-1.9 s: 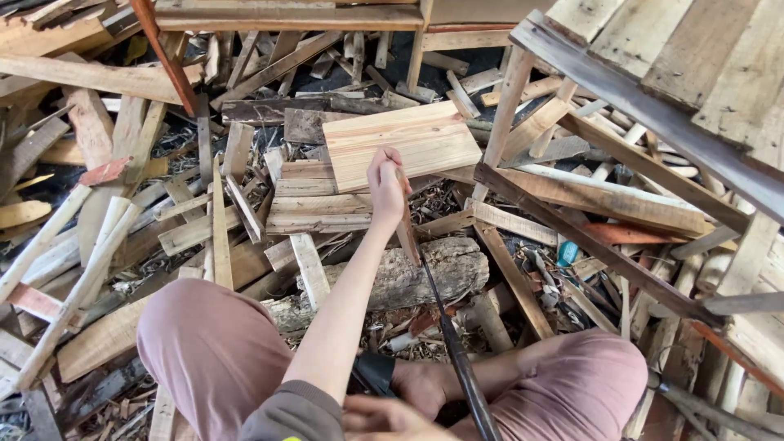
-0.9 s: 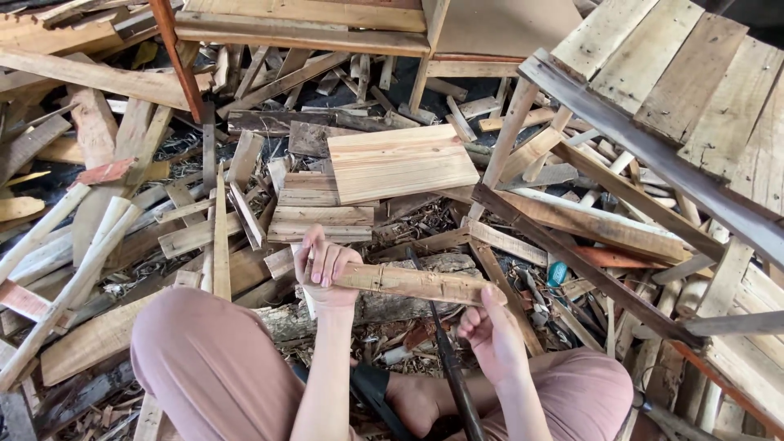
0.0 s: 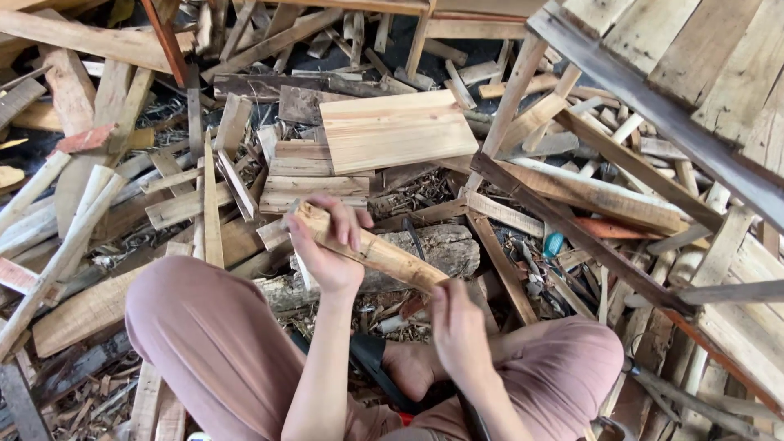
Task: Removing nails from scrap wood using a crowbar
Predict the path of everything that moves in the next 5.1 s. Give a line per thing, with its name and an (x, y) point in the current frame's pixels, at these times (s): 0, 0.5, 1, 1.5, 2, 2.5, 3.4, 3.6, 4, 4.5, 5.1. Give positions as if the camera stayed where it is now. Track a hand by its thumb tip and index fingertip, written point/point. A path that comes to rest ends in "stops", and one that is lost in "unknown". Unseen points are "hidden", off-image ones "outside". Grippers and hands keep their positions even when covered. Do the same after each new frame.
short narrow wooden slat: (382, 255) (415, 268) (403, 271) (395, 262) (426, 272) (412, 271) (341, 252) (337, 235) (384, 217) (386, 218) (391, 213)
black long-handled hooked blade tool: (416, 245) (416, 245) (416, 245) (416, 245) (416, 245) (416, 245) (416, 245) (443, 321) stops
left hand: (289, 224)/(331, 211) (337, 253)/(386, 236) (320, 251)/(376, 238) (312, 236)/(358, 229) (329, 256)/(375, 239) (335, 251)/(384, 236) (229, 230)/(271, 205) (288, 231)/(307, 215) (372, 209)/(364, 186) (379, 195)/(366, 166) (396, 191)/(374, 168)
right hand: (436, 291)/(438, 293) (454, 289)/(458, 296) (451, 301)/(451, 304) (440, 289)/(447, 302) (471, 281)/(475, 296) (455, 291)/(463, 304) (466, 282)/(459, 306) (434, 313)/(455, 294) (439, 362)/(449, 327) (441, 362)/(451, 314) (445, 361)/(452, 323)

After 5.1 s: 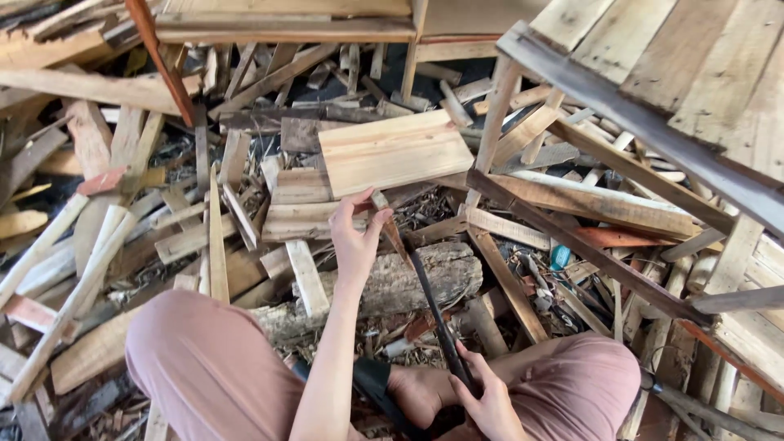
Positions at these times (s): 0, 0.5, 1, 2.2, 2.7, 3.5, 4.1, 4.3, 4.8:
short narrow wooden slat: (393, 233) (394, 231) (393, 235) (394, 232) (383, 229) (385, 231) (388, 226) (380, 223) (387, 231)
black long-handled hooked blade tool: (446, 337) (454, 327) (492, 291) (476, 296) (461, 297) (453, 309) (437, 330) (439, 324) (435, 330)
left hand: (396, 211)/(376, 189) (389, 208)/(370, 190) (383, 213)/(362, 196) (382, 216)/(367, 194) (374, 213)/(351, 191) (383, 212)/(363, 189) (387, 207)/(366, 185) (373, 205)/(355, 185) (383, 208)/(365, 187)
right hand: (454, 380)/(460, 341) (455, 369)/(461, 332) (473, 352)/(488, 306) (461, 344)/(472, 307) (460, 343)/(466, 305) (456, 355)/(459, 328) (447, 356)/(453, 331) (448, 356)/(448, 325) (442, 359)/(446, 329)

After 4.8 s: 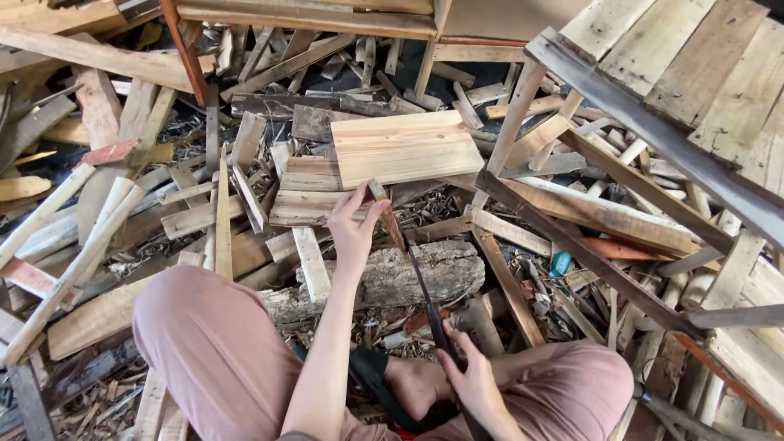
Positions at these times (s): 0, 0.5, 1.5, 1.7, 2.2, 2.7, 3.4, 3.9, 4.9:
black long-handled hooked blade tool: (435, 322) (437, 317) (444, 303) (463, 279) (461, 276) (446, 296) (470, 278) (445, 304) (443, 325)
left hand: (388, 198)/(371, 176) (397, 202)/(376, 176) (386, 197)/(365, 171) (383, 199)/(362, 173) (376, 196)/(359, 173) (377, 194)/(357, 172) (377, 188)/(359, 169) (367, 185)/(351, 165) (380, 200)/(362, 176)
right hand: (440, 352)/(445, 322) (439, 351)/(447, 325) (445, 334)/(453, 302) (456, 335)/(469, 293) (461, 331)/(472, 289) (448, 341)/(456, 302) (462, 325)/(472, 285) (442, 340)/(448, 304) (440, 357)/(448, 329)

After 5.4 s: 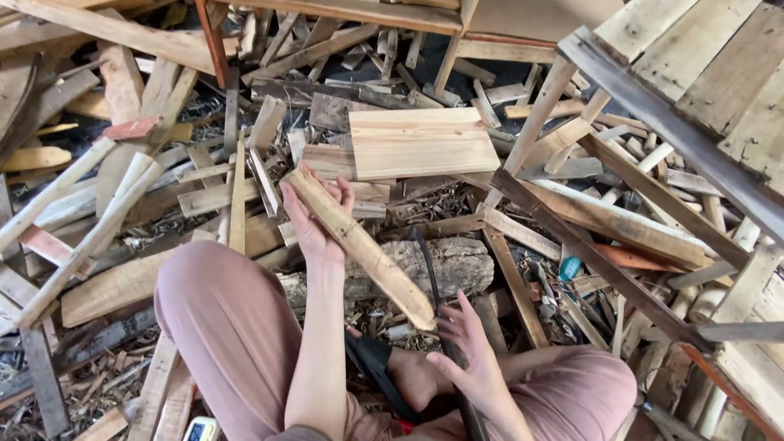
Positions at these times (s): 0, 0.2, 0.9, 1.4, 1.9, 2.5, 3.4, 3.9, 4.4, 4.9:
short narrow wooden slat: (360, 247) (375, 264) (446, 259) (467, 290) (448, 275) (442, 229) (394, 220) (406, 226) (416, 228) (413, 228)
black long-handled hooked blade tool: (441, 328) (441, 328) (441, 328) (441, 328) (441, 328) (441, 328) (475, 330) (480, 333) (481, 322) (452, 328)
left hand: (287, 186)/(309, 165) (317, 172)/(343, 158) (437, 231)/(434, 195) (443, 282)/(467, 270) (442, 223)/(445, 203) (447, 251)/(441, 228) (398, 225)/(384, 195) (384, 206)/(393, 194) (406, 190)/(417, 190) (403, 201)/(413, 207)
right hand: (426, 358)/(455, 295) (427, 349)/(421, 320) (463, 317)/(440, 310) (485, 300)/(475, 315) (427, 329)/(428, 323) (474, 294)/(459, 312) (465, 346)/(462, 340) (467, 348)/(470, 321) (464, 345)/(478, 308) (441, 364)/(449, 321)

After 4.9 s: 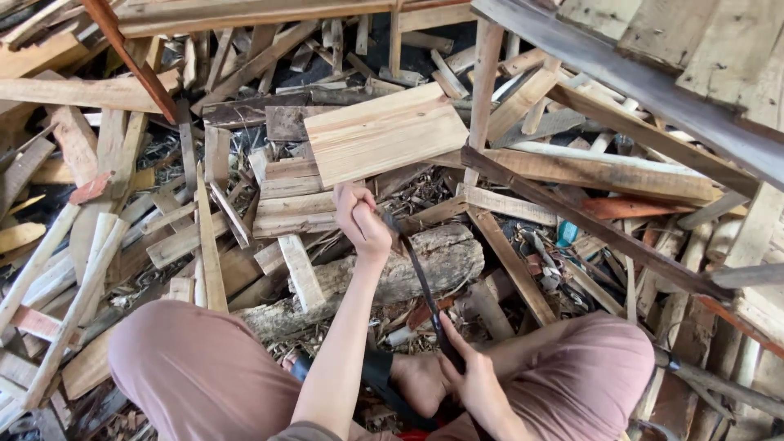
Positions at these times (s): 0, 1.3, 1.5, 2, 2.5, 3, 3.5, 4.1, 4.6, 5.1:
black long-handled hooked blade tool: (439, 325) (444, 311) (472, 288) (441, 317) (495, 285) (437, 316) (463, 275) (442, 289) (432, 311) (437, 320)
left hand: (366, 199)/(378, 204) (359, 185)/(369, 185) (366, 174)/(377, 174) (376, 164)/(387, 180) (358, 170)/(384, 190) (359, 161)/(379, 188) (345, 168)/(371, 191) (351, 167)/(372, 187) (349, 159)/(374, 174) (358, 159)/(376, 178)
right hand: (443, 357)/(444, 311) (445, 342)/(450, 294) (458, 331)/(476, 274) (442, 344)/(443, 307) (478, 333)/(496, 286) (437, 343)/(441, 311) (459, 320)/(474, 269) (446, 324)/(453, 278) (436, 332)/(435, 308) (434, 340)/(440, 304)

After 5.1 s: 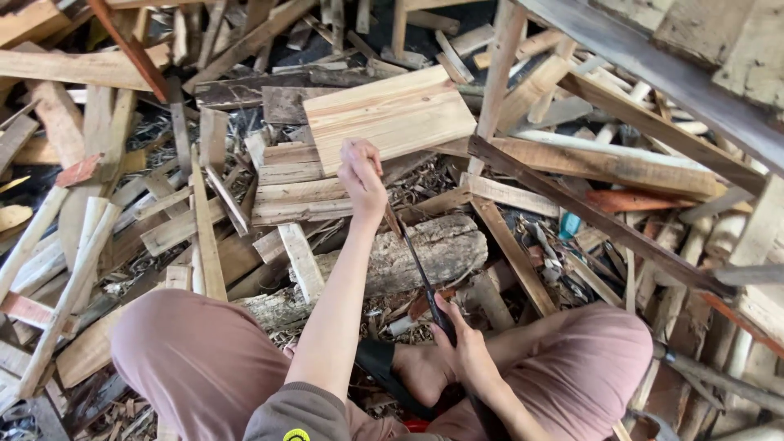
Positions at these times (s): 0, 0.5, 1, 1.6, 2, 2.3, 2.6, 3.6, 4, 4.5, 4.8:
black long-handled hooked blade tool: (439, 312) (482, 252) (439, 297) (434, 299) (469, 259) (439, 298) (444, 293) (475, 249) (438, 301) (461, 290) (441, 308)
left hand: (360, 148)/(378, 168) (370, 140)/(385, 155) (375, 143)/(386, 165) (354, 142)/(373, 160) (357, 145)/(372, 166) (350, 145)/(367, 165) (358, 139)/(375, 157) (348, 136)/(367, 153) (362, 130)/(378, 146) (375, 126)/(389, 143) (367, 132)/(382, 148)
right hand: (434, 331)/(440, 296) (467, 296)/(480, 246) (439, 314)/(442, 278) (438, 319)/(437, 294) (456, 296)/(467, 258) (442, 320)/(440, 294) (444, 313)/(448, 274) (466, 288)/(478, 245) (443, 316)/(440, 295) (454, 313)/(462, 282) (445, 321)/(443, 300)

